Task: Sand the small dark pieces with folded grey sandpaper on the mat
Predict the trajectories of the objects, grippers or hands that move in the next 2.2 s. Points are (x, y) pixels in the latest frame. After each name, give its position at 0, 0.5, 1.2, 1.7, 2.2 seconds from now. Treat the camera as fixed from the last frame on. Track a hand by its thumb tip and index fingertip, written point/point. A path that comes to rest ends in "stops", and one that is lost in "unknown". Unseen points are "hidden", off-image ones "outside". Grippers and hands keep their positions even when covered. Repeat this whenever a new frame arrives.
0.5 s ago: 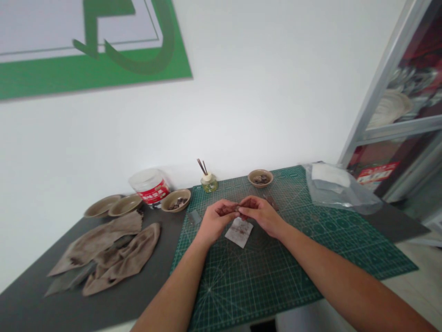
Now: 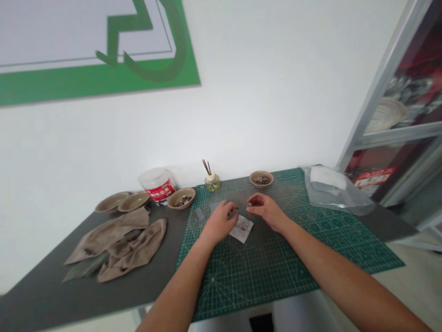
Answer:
small dark piece: (249, 204) (251, 229) (249, 235) (250, 233) (251, 233)
left hand: (238, 216)/(240, 211) (243, 239)/(245, 227) (242, 243)/(244, 228) stops
right hand: (248, 210)/(249, 202) (246, 235)/(245, 231) (246, 238)/(247, 238) stops

